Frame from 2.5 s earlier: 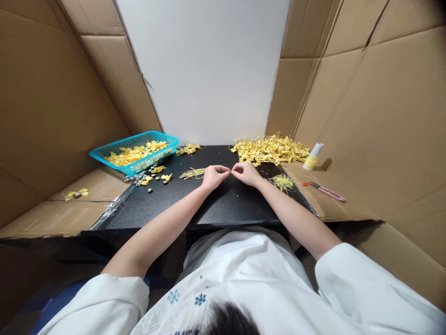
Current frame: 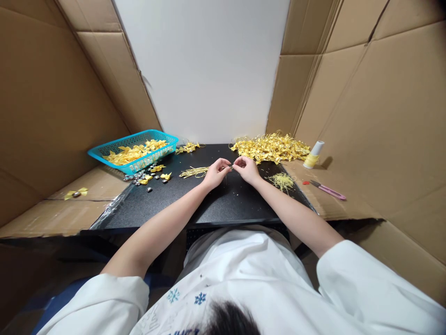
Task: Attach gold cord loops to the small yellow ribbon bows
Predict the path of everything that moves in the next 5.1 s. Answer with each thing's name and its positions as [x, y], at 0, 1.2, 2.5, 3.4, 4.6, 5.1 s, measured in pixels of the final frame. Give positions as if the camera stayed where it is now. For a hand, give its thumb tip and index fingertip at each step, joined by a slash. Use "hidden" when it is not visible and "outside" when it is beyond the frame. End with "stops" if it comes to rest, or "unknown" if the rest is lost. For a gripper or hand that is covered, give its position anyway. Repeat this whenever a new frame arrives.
gold cord loop: [231, 167] [230, 169] [231, 166] [227, 172] [242, 167] [256, 173]
left hand: [230, 168]/[230, 165] [230, 168]/[229, 167] [223, 168]/[224, 172] [222, 166]/[223, 171] [229, 164]/[231, 178] [262, 173]/[261, 176]
right hand: [233, 166]/[234, 165] [231, 170]/[232, 170] [236, 165]/[238, 167] [234, 169]/[229, 166] [253, 162]/[254, 164] [264, 167]/[262, 169]

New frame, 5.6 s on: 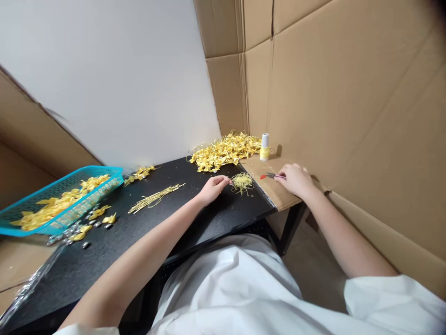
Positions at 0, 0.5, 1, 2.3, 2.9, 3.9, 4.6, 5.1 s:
gold cord loop: [231, 181] [239, 178] [239, 175] [245, 176] [212, 161] [199, 189] [196, 191] [194, 193]
pink thread snips: [279, 177] [261, 188] [259, 188] [261, 187] [265, 173] [272, 179] stops
small yellow ribbon bow: [109, 220] [109, 220] [109, 220] [109, 220] [109, 220] [109, 220] [110, 219] [169, 183]
left hand: [232, 179]/[232, 185] [240, 176]/[239, 182] [240, 172]/[240, 179] [248, 174]/[247, 180] [212, 157]/[214, 164] [200, 197]/[205, 201] [118, 222]/[105, 221] [174, 183]/[170, 179]
right hand: [276, 178]/[279, 179] [251, 181]/[254, 187] [247, 180]/[251, 186] [247, 178]/[251, 182] [254, 173]/[255, 173] [196, 171]/[192, 171] [198, 188]/[207, 195] [199, 183]/[208, 192]

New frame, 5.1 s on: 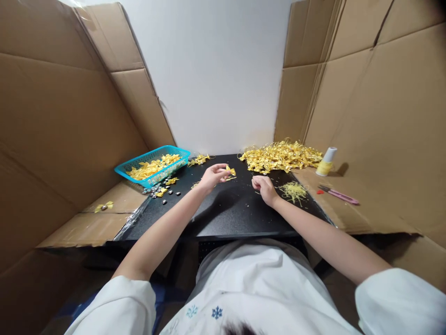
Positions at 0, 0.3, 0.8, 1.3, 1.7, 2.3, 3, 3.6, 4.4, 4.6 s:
small yellow ribbon bow: [231, 171] [242, 179] [243, 180] [244, 178] [242, 178] [237, 175] [235, 176] [238, 178] [240, 181] [240, 181]
left hand: [233, 172]/[228, 168] [243, 180]/[236, 178] [242, 184]/[239, 181] [242, 184]/[240, 178] [243, 183]/[240, 177] [241, 180]/[237, 179] [229, 172]/[235, 178] [238, 183]/[236, 179] [238, 188]/[239, 178] [238, 188]/[240, 178]
right hand: [255, 179]/[261, 188] [248, 182]/[252, 193] [244, 182]/[247, 191] [247, 177]/[248, 187] [247, 178]/[245, 187] [245, 179]/[240, 185] [246, 180]/[238, 183] [250, 177]/[246, 185] [242, 187]/[249, 196] [243, 187]/[250, 196]

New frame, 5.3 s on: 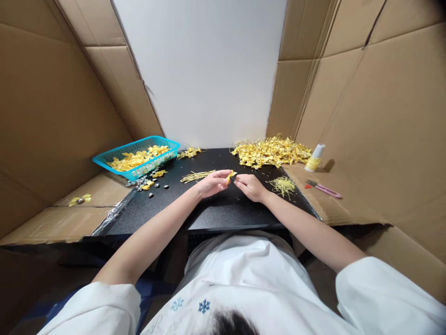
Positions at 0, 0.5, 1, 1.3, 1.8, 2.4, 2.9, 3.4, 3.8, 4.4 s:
gold cord loop: [234, 181] [234, 180] [234, 177] [234, 180] [234, 180] [234, 180] [233, 181] [233, 179] [235, 188] [246, 171]
small yellow ribbon bow: [231, 175] [226, 174] [229, 169] [232, 172] [232, 173] [232, 173] [233, 175] [233, 173] [231, 181] [238, 184]
left hand: [229, 182]/[230, 173] [228, 177]/[224, 175] [228, 172]/[226, 170] [229, 179]/[229, 171] [229, 181]/[229, 171] [228, 180]/[230, 172] [229, 182]/[231, 174] [231, 180]/[232, 171] [232, 183]/[235, 176] [238, 189]/[240, 183]
right hand: [233, 181]/[241, 190] [234, 179]/[244, 187] [235, 178]/[244, 186] [234, 180]/[243, 188] [234, 180]/[243, 188] [234, 180]/[242, 189] [233, 182]/[238, 191] [232, 178]/[233, 174] [232, 179]/[232, 180] [257, 152]/[257, 155]

